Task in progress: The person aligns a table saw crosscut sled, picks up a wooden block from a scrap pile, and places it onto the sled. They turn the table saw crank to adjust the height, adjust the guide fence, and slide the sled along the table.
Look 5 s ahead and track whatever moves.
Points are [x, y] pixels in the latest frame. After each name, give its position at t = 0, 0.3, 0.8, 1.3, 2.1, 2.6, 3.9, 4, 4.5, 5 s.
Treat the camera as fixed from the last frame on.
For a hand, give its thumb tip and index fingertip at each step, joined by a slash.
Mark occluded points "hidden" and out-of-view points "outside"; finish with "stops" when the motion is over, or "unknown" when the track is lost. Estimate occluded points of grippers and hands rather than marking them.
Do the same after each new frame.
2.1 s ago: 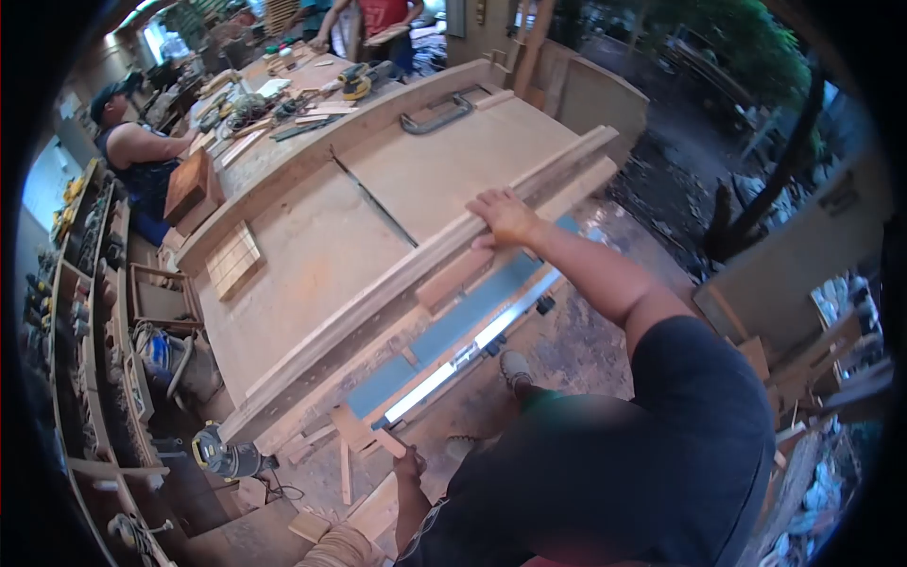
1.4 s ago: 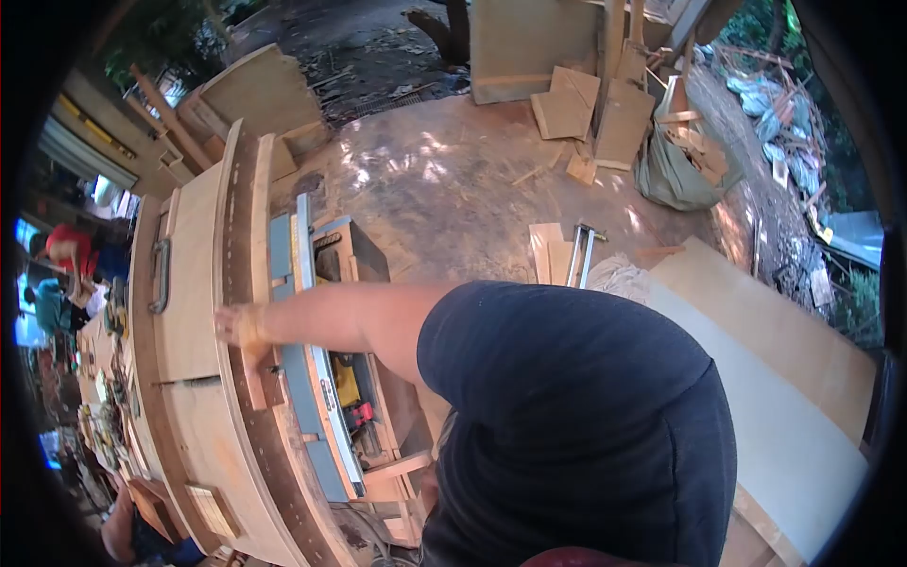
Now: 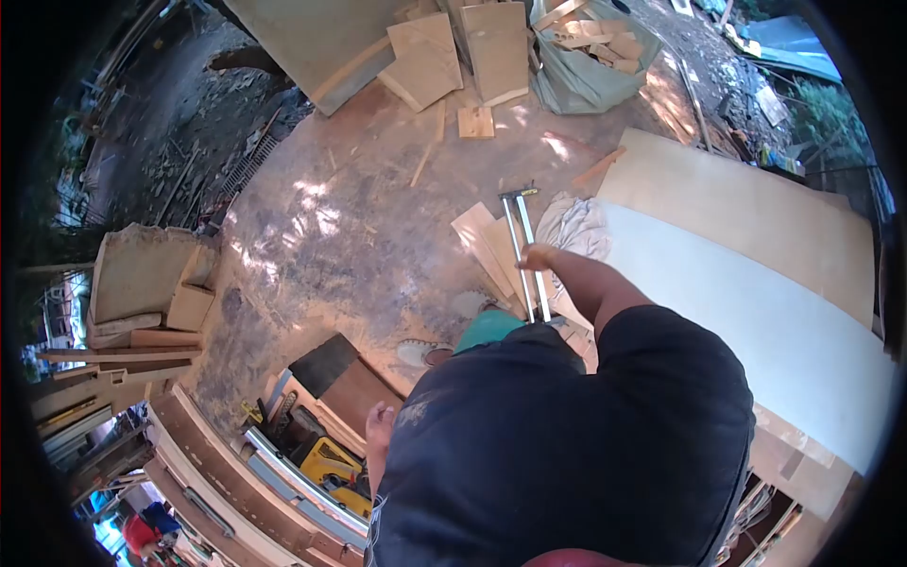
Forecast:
wooden block with green edge: hidden hidden hidden hidden [627, 16] [634, 22] outside [241, 13] [139, 193] [109, 414]
left hand: [389, 410]/[383, 402] [365, 414]/[366, 415] [316, 304]/[318, 304] [351, 131]/[348, 133] [409, 16]/[405, 22] [458, 12]/[449, 19] [269, 26]/[249, 40] [244, 70]/[234, 84] [161, 280]/[160, 261] [189, 454]/[187, 443]
right hand: [513, 268]/[522, 255] [480, 271]/[491, 252] [512, 225]/[521, 224] [530, 120]/[536, 126] [579, 43]/[583, 49] [612, 30]/[619, 35] [312, 22]/[293, 27] [290, 50]/[268, 54] [188, 206]/[177, 231] [122, 384]/[122, 381]

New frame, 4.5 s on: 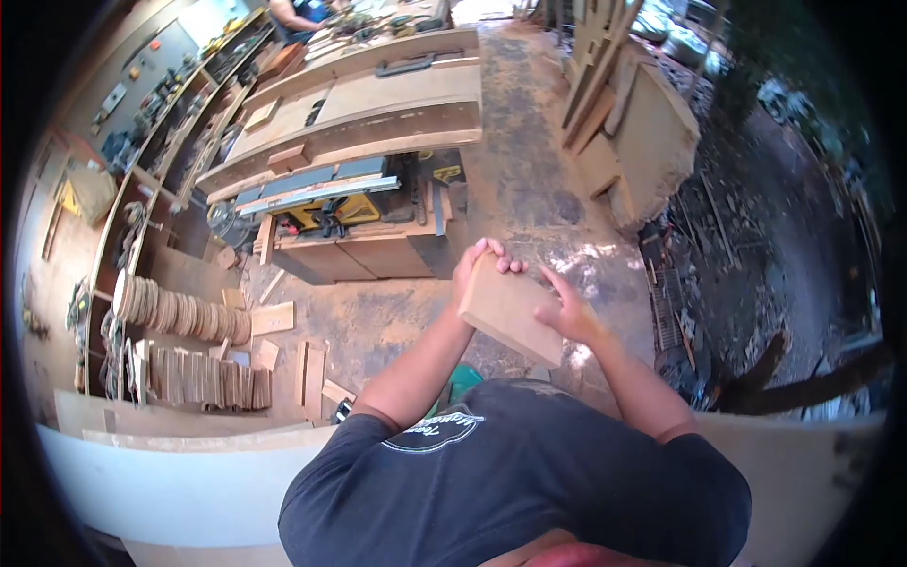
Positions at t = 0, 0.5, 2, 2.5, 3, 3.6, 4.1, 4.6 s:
plywood crosscut sled: [347, 113] [347, 113] [347, 113] [347, 113] [347, 113] [338, 112] [322, 115] [319, 113]
wooden block with green edge: [513, 309] [445, 99] [328, 116] [319, 114] [335, 113] stops
metal C-clamp: [405, 67] [405, 67] [405, 67] [405, 67] [405, 67] [401, 64] [394, 77] [377, 103]
left hand: [482, 242]/[498, 253] [373, 144]/[395, 139] [303, 110]/[303, 112] [309, 113]/[307, 109] [325, 116]/[322, 108] [335, 111]/[333, 104] [333, 111]/[330, 103] [282, 169]/[281, 159]
right hand: [534, 310]/[542, 273] [472, 104]/[486, 100] [342, 115]/[344, 111] [336, 121]/[338, 115] [351, 103]/[355, 103] [403, 64]/[404, 58] [393, 75]/[394, 69] [373, 99]/[379, 95]

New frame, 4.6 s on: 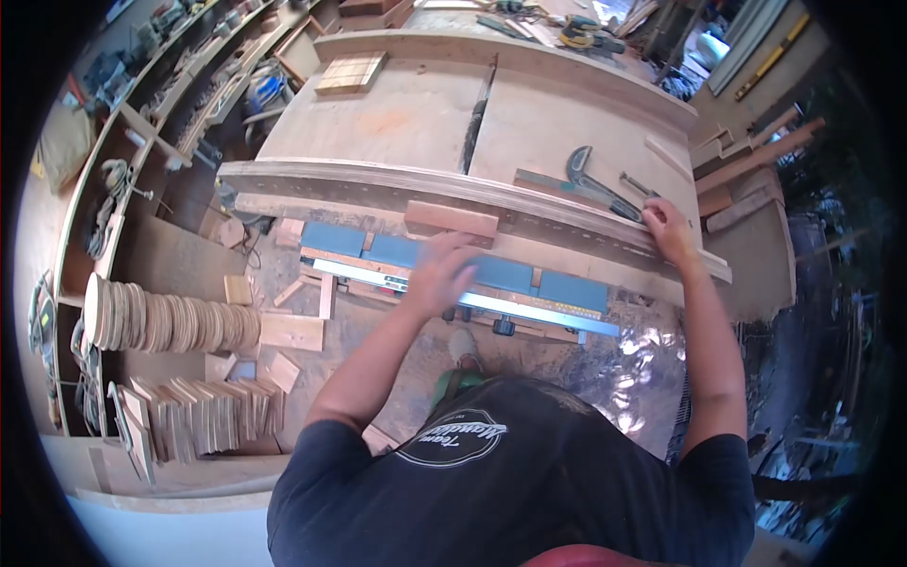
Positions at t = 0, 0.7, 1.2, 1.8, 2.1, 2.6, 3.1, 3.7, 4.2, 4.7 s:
plywood crosscut sled: [479, 139] [479, 139] [479, 139] [466, 125] [462, 126] [462, 128] [452, 126] [454, 122] [464, 123] [463, 121]
left hand: [469, 269]/[474, 252] [416, 316]/[418, 298] [342, 144]/[340, 122] [349, 147]/[347, 143] stops
right hand: [646, 215]/[648, 206] [554, 446]/[556, 443] [567, 266]/[592, 246] [573, 193]/[606, 186] stops

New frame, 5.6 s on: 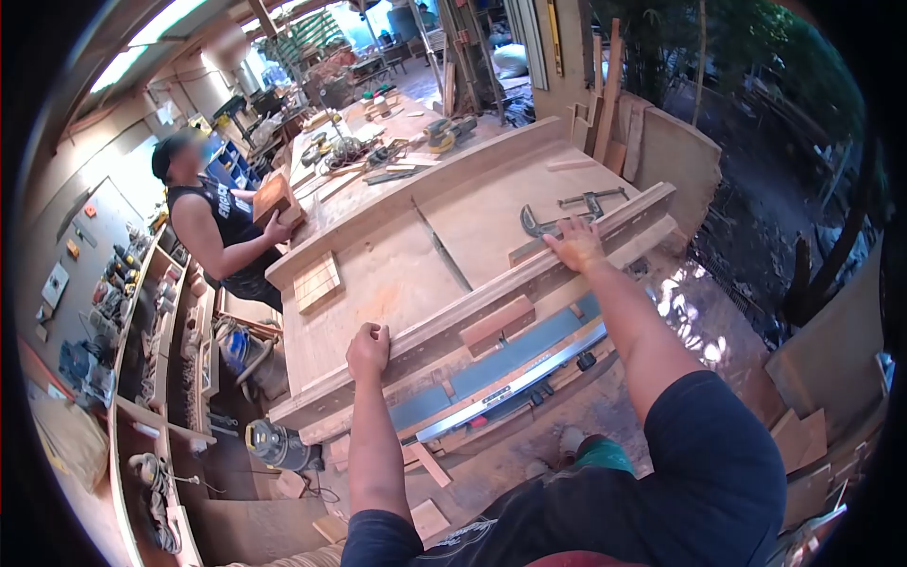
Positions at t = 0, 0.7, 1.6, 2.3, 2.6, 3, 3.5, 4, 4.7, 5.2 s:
plywood crosscut sled: [451, 252] [457, 250] [456, 254] [463, 257] [458, 259] [460, 259] [515, 293] stops
left hand: [385, 329]/[377, 332] [388, 328]/[381, 335] [387, 330]/[382, 336] [387, 328]/[381, 335] [398, 343]/[393, 346] [472, 403]/[459, 381] [481, 409]/[461, 375] [487, 406]/[464, 375] [486, 417]/[495, 391] [487, 421]/[493, 392]

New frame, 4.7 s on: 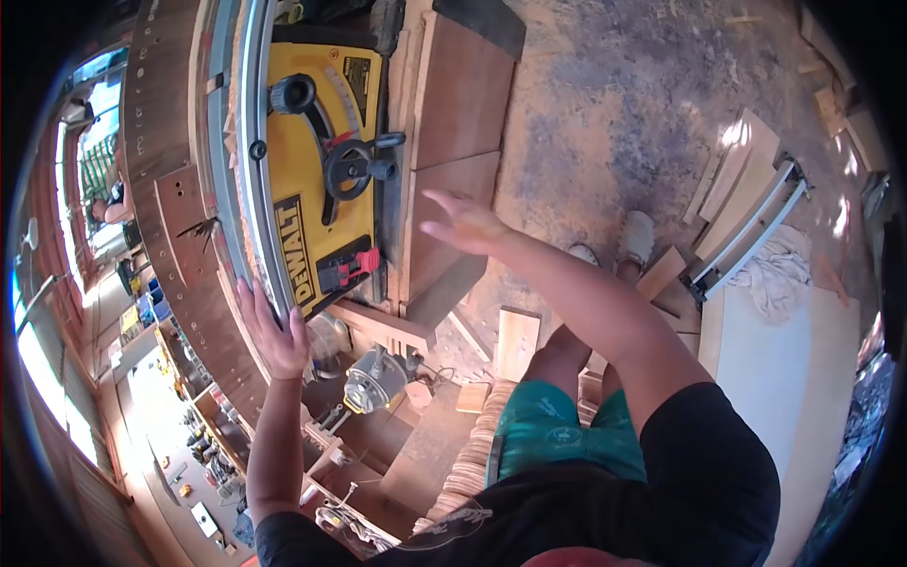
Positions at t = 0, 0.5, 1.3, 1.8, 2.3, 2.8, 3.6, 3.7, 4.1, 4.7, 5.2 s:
right hand: [426, 226]/[432, 187] [386, 190]/[394, 162] [419, 130]/[404, 142] [403, 96]/[388, 111] [428, 113]/[418, 124] [444, 98]/[421, 117] [432, 88]/[403, 110] [429, 86]/[400, 108] [428, 86]/[397, 109] [424, 88]/[394, 114] [465, 98]/[428, 111]

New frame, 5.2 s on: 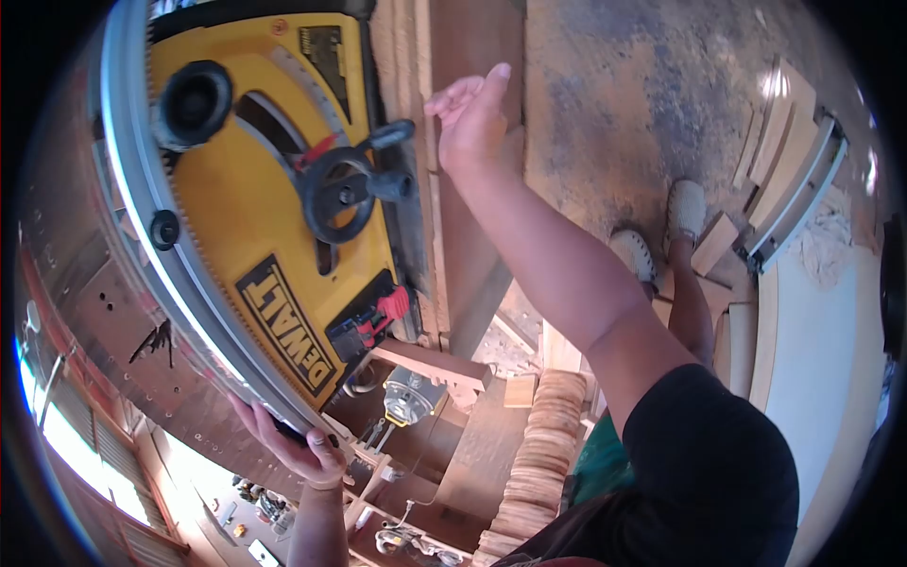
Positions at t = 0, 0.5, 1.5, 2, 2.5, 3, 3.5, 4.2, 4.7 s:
black table saw crank wheel: [340, 194] [342, 193] [397, 247] [420, 232] [402, 254] [382, 194] [403, 232] [381, 262] [401, 246]
left hand: [314, 441]/[250, 401] [309, 433]/[252, 400] [305, 438]/[249, 414] [295, 452]/[239, 431] [307, 443]/[249, 413] [381, 418]/[303, 406] [355, 297]/[330, 271] [351, 281]/[336, 266] [360, 288]/[337, 269]
right hand: [498, 60]/[443, 86] [340, 214]/[357, 153] [330, 216]/[372, 174] [365, 187]/[374, 188] [341, 218]/[372, 198] [358, 228]/[378, 245] [360, 212]/[377, 237] [362, 209]/[345, 169] [433, 227]/[414, 174]

